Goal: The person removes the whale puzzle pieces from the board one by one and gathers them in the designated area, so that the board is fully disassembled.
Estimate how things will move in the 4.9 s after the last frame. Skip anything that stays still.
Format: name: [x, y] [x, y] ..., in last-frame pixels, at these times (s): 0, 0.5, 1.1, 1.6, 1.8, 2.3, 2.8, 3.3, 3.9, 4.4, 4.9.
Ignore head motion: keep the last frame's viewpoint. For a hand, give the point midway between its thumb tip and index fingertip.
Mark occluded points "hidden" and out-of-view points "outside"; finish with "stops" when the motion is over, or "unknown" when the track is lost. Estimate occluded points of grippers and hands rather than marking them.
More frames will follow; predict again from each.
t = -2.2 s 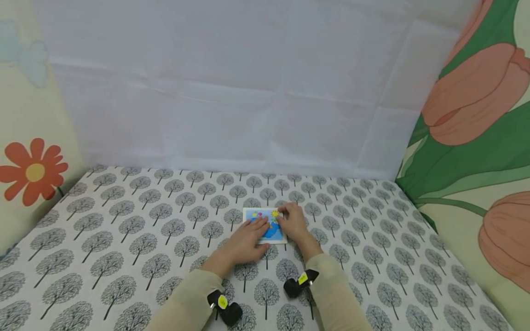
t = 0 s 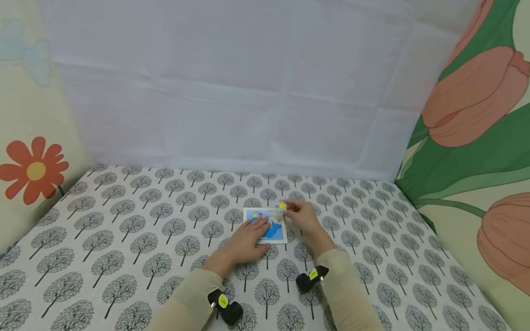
puzzle piece with yellow sun: [282, 207] [301, 202] [322, 202] [332, 202] [337, 204] [341, 209] stops
right hand: [267, 205] [285, 200] [306, 201] [316, 201] [321, 203] [326, 206] [326, 208] [324, 208] [326, 206] [314, 200] [286, 197]

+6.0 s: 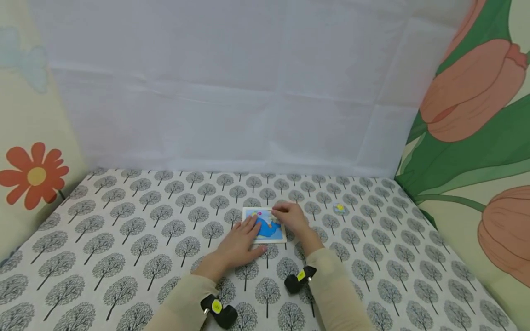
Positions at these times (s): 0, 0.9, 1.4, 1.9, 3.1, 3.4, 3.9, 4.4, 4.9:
puzzle piece with pink and purple spout: [263, 213] [264, 214] [264, 214] [263, 213] [269, 208] [281, 204] [303, 198] [317, 197] [323, 200]
right hand: [256, 209] [254, 212] [254, 211] [253, 210] [259, 204] [270, 200] [292, 196] [306, 194] [312, 197]

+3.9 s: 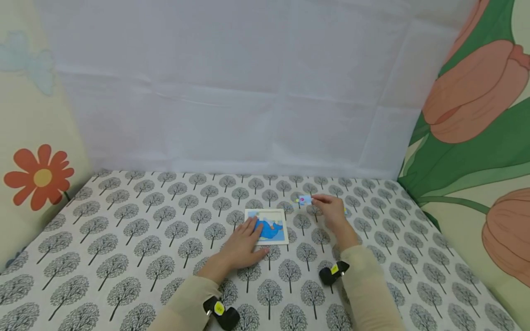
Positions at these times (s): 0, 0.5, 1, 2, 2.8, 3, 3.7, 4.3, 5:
puzzle piece with pink and purple spout: [305, 200] [319, 199] [325, 202] [324, 208] stops
right hand: [294, 197] [308, 196] [314, 199] [314, 205] [315, 204] [315, 203] [315, 199] [289, 197] [259, 200]

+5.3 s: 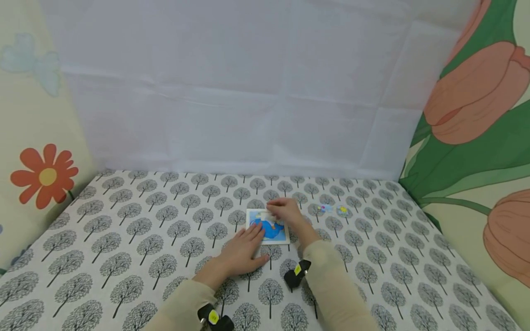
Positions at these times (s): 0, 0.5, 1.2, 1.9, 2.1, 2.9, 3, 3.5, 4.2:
right hand: [251, 204] [246, 208] [245, 209] stops

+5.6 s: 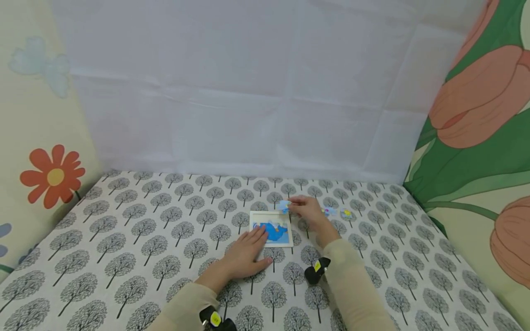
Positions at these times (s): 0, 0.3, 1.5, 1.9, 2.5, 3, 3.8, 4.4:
light blue corner puzzle piece: [284, 206] [294, 203] [311, 206] stops
right hand: [271, 201] [280, 198] [297, 200] stops

